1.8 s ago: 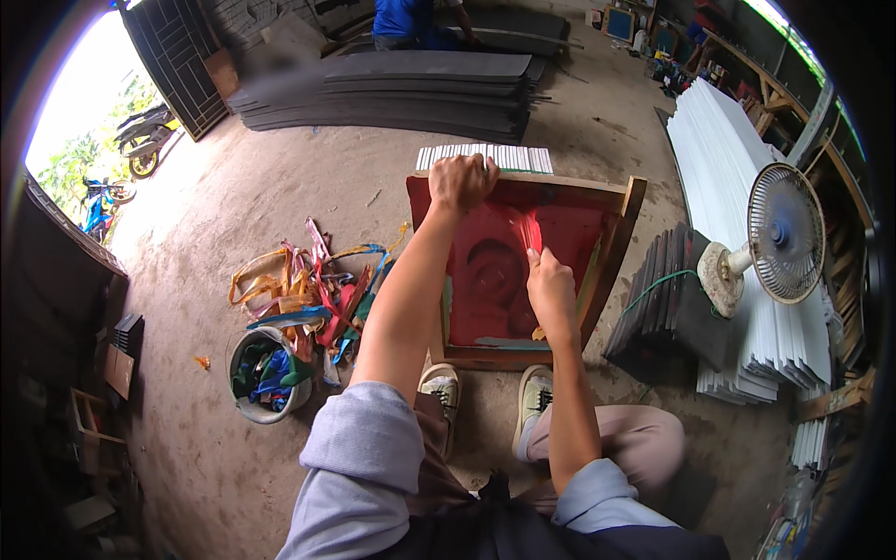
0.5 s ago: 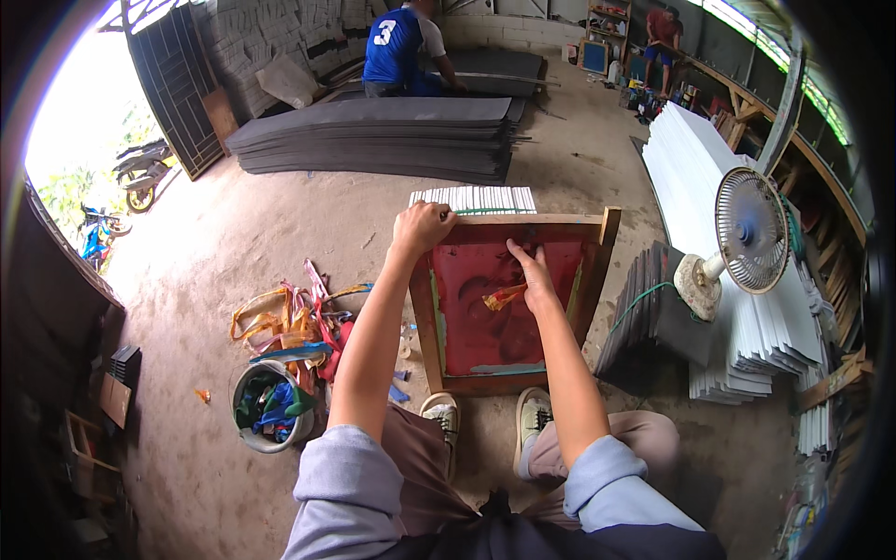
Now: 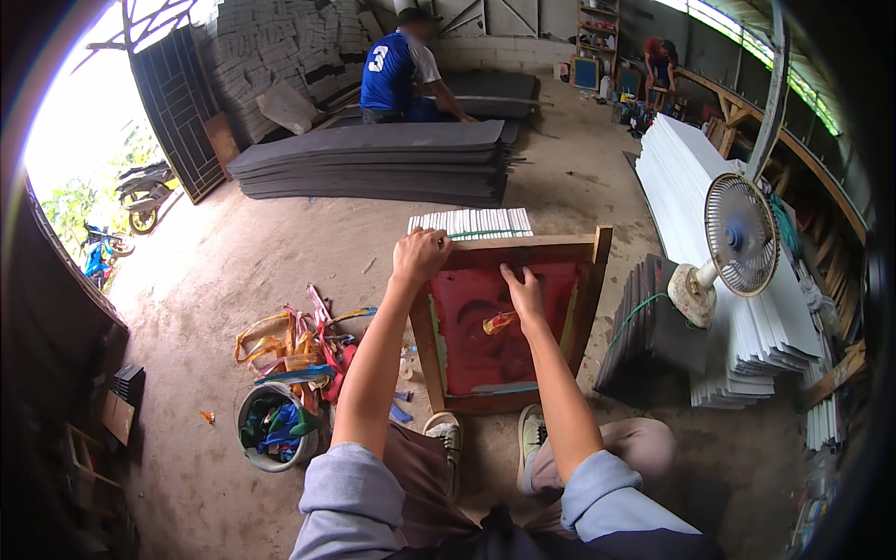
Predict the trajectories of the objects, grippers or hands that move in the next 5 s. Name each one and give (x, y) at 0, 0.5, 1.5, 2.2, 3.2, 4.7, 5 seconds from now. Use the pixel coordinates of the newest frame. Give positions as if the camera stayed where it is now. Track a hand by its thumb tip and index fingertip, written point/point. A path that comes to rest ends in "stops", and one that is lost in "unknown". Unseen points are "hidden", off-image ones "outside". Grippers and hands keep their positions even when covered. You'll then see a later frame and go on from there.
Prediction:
red-stained tape strip: (504, 321) (511, 323) (505, 326) (506, 338) (506, 343) (491, 322) (500, 317)
left hand: (448, 238)/(440, 244) (453, 236)/(445, 244) (507, 228)/(483, 239) (505, 230)/(487, 238) (508, 229)/(488, 237) (460, 229)/(439, 242) (453, 216)/(438, 234)
right hand: (501, 265)/(515, 264) (511, 269)/(515, 264) (501, 269)/(501, 267) (500, 277)/(499, 283) (497, 289)/(500, 292) (484, 263)/(484, 270) (483, 255)/(487, 264)

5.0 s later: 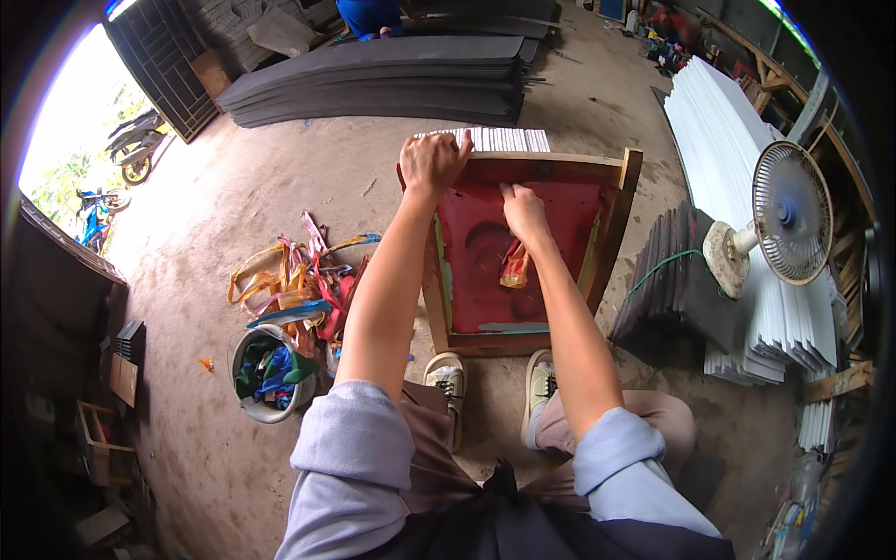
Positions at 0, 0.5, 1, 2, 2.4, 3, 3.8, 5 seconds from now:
wooden screen-printing frame with red mesh: (515, 255) (514, 247) (513, 246) (511, 239) (498, 231) (491, 243) (478, 272) (500, 254)
red-stained tape strip: (517, 255) (464, 272) (492, 251) (552, 302) (509, 261) (494, 240) (393, 234) (338, 298)
left hand: (467, 135)/(448, 155) (461, 133)/(449, 150) (437, 137)/(430, 142) (396, 147)/(400, 154) (432, 166)/(396, 149) (433, 197)/(425, 180) (393, 271)/(380, 267) (487, 337)/(489, 331)
right hand: (500, 183)/(505, 193) (470, 226)/(472, 238) (483, 236)/(486, 247) (546, 311)/(548, 319) (509, 253)/(510, 261) (492, 234)/(486, 238) (396, 224)/(393, 226) (570, 315)/(570, 310)

